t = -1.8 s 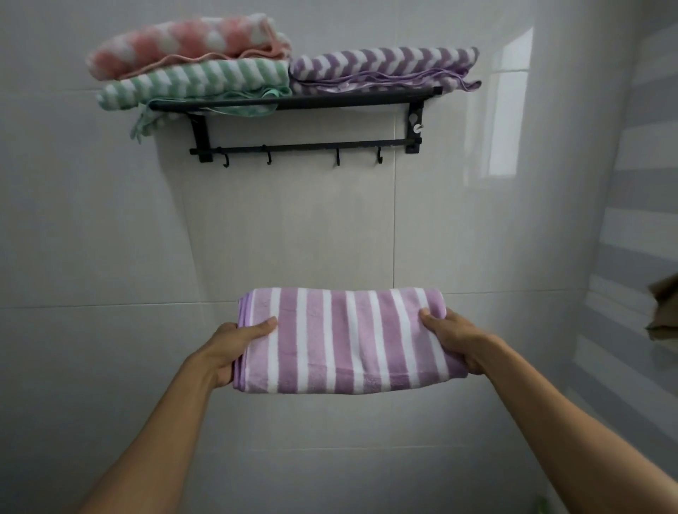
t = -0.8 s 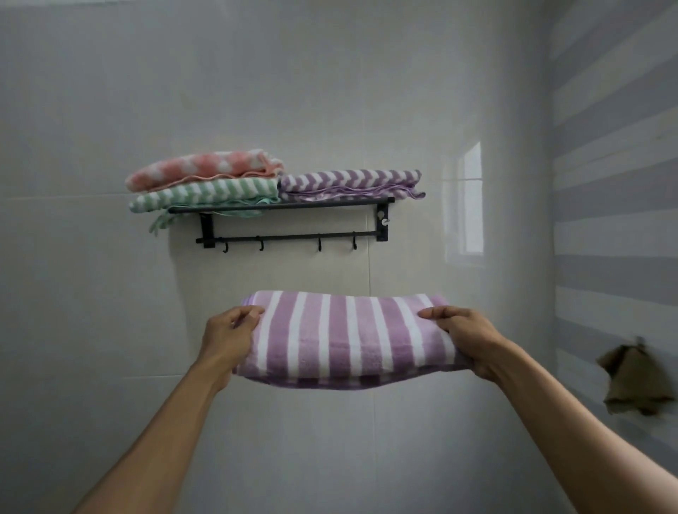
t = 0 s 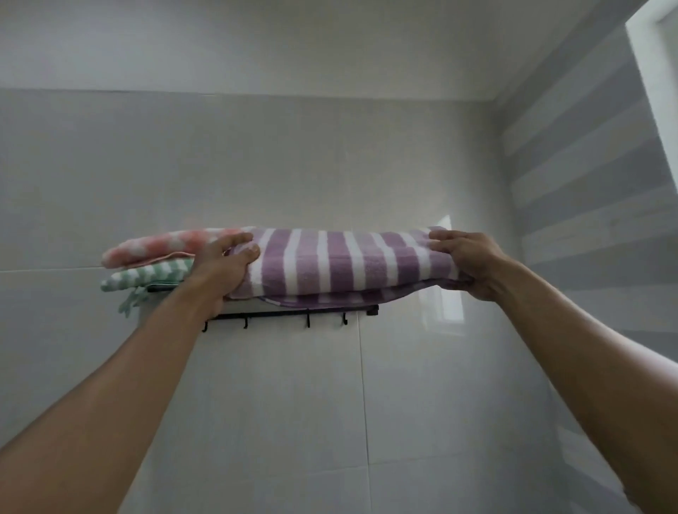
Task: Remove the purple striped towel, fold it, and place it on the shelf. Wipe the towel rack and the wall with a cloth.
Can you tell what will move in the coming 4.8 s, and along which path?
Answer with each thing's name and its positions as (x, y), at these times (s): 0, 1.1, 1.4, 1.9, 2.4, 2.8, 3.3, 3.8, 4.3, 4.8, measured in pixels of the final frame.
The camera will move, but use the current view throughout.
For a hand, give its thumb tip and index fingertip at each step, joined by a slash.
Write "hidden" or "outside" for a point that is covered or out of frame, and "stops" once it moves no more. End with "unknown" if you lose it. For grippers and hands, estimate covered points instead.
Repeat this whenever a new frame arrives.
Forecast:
purple and white striped towel: (339, 264) (339, 233) stops
left hand: (257, 244)/(254, 231) (284, 234)/(287, 237) (286, 221)/(278, 224) (304, 202)/(295, 218) (282, 228)/(276, 258) (289, 330)/(265, 358) (373, 421)/(372, 427) (516, 483)/(505, 474) (593, 475)/(583, 467) (624, 443)/(617, 433)
right hand: (426, 246)/(423, 237) (395, 232)/(387, 235) (394, 224)/(398, 228) (381, 216)/(385, 228) (374, 250)/(374, 262) (383, 342)/(385, 338) (482, 446)/(481, 426) (618, 509)/(611, 498) (673, 493)/(667, 484) (646, 462)/(670, 457)

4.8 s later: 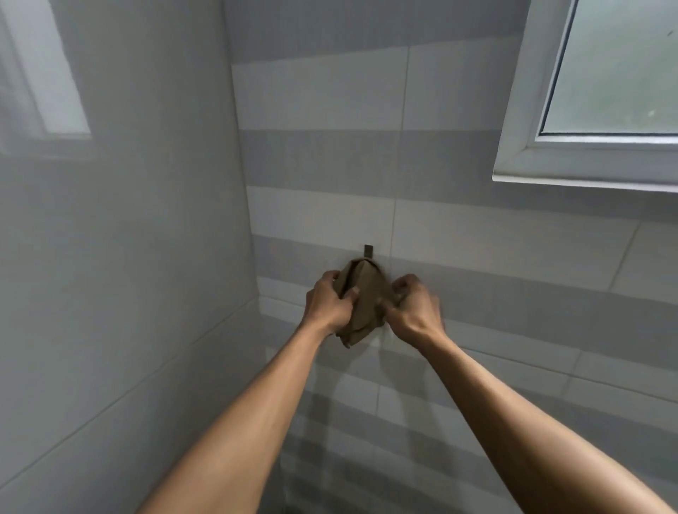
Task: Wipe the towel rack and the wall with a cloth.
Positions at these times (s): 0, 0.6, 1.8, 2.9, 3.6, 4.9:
brown cleaning cloth: (364, 300) (361, 283) hidden hidden hidden hidden
left hand: (356, 286)/(340, 273) (332, 255)/(330, 273) unknown
right hand: (378, 302)/(393, 286) (381, 257)/(384, 253) unknown

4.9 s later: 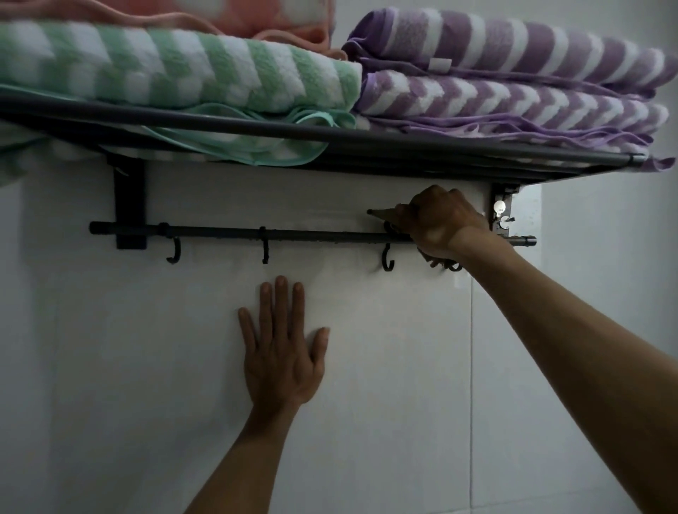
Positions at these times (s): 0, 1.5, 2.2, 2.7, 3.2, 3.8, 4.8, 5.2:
brown cleaning cloth: (408, 223) (126, 202) (247, 225) (385, 226) (481, 232) (485, 303) (477, 261) (470, 267)
right hand: (396, 203)/(412, 225) (133, 182)/(143, 184) (226, 201)/(244, 211) (376, 209)/(398, 226) (488, 219)/(495, 234) (516, 284)/(507, 281) (482, 252)/(487, 241) (482, 259)/(478, 242)

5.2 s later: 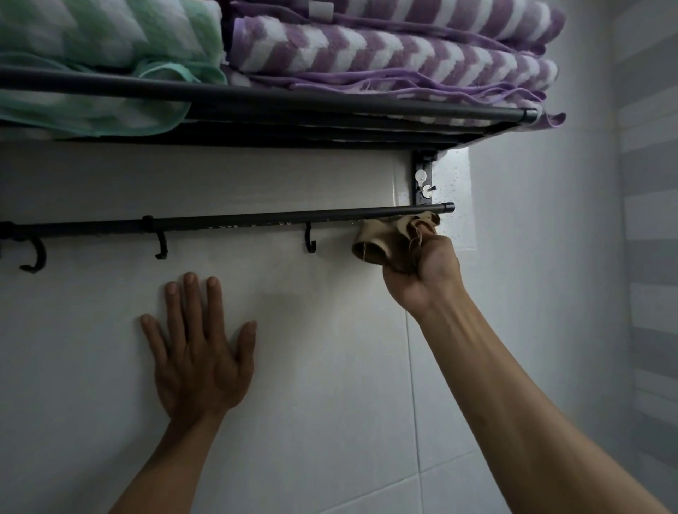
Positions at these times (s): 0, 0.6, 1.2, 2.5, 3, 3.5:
brown cleaning cloth: (394, 240) (391, 236) (349, 236) (279, 268) (256, 248) (260, 245)
right hand: (405, 230)/(400, 214) (395, 222)/(401, 212) (357, 221)/(358, 208) (297, 241)/(282, 233) (260, 223)/(262, 216) (258, 226)/(268, 217)

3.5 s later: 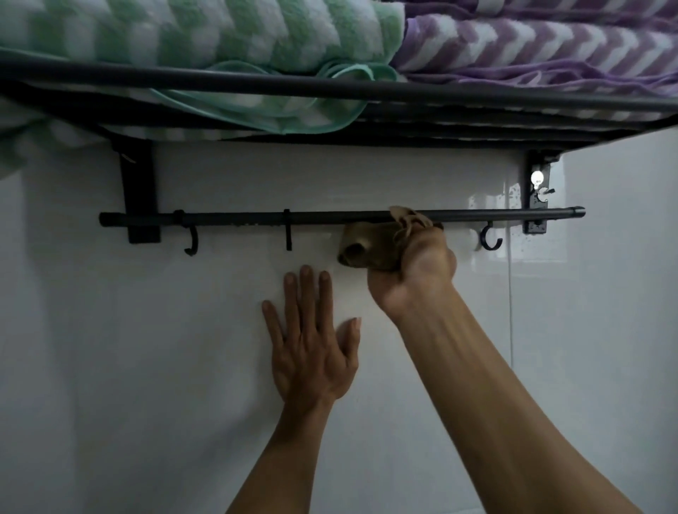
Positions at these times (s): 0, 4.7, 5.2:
brown cleaning cloth: (383, 242) hidden (247, 282)

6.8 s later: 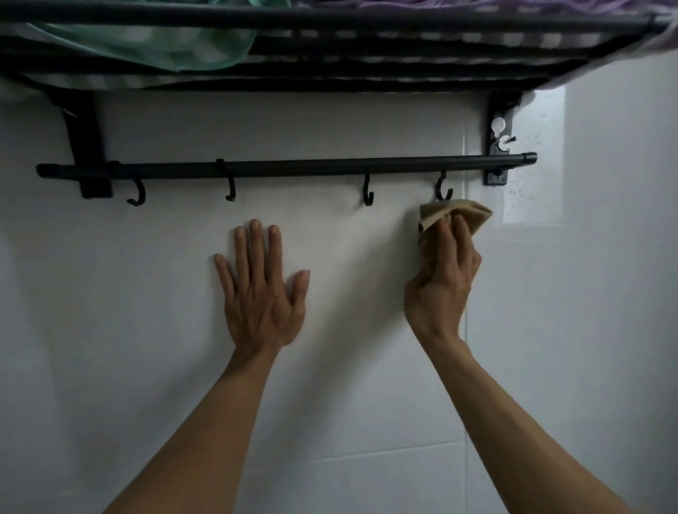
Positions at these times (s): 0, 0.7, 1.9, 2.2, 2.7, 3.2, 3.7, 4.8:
brown cleaning cloth: (450, 220) (433, 230) (151, 256) (156, 331) (251, 286) (448, 305) (381, 345) (158, 460)
left hand: (299, 271)/(267, 229) (213, 281)/(180, 243) (129, 300)/(113, 270) (134, 335)/(108, 305) (170, 344)/(151, 310) (174, 353)/(155, 321) (171, 359)/(159, 326) (102, 444)/(122, 416)
right hand: (436, 273)/(444, 220) (425, 253)/(442, 223) (160, 286)/(139, 261) (165, 355)/(142, 338) (273, 321)/(258, 282) (441, 340)/(446, 299) (369, 393)/(379, 338) (150, 484)/(126, 463)

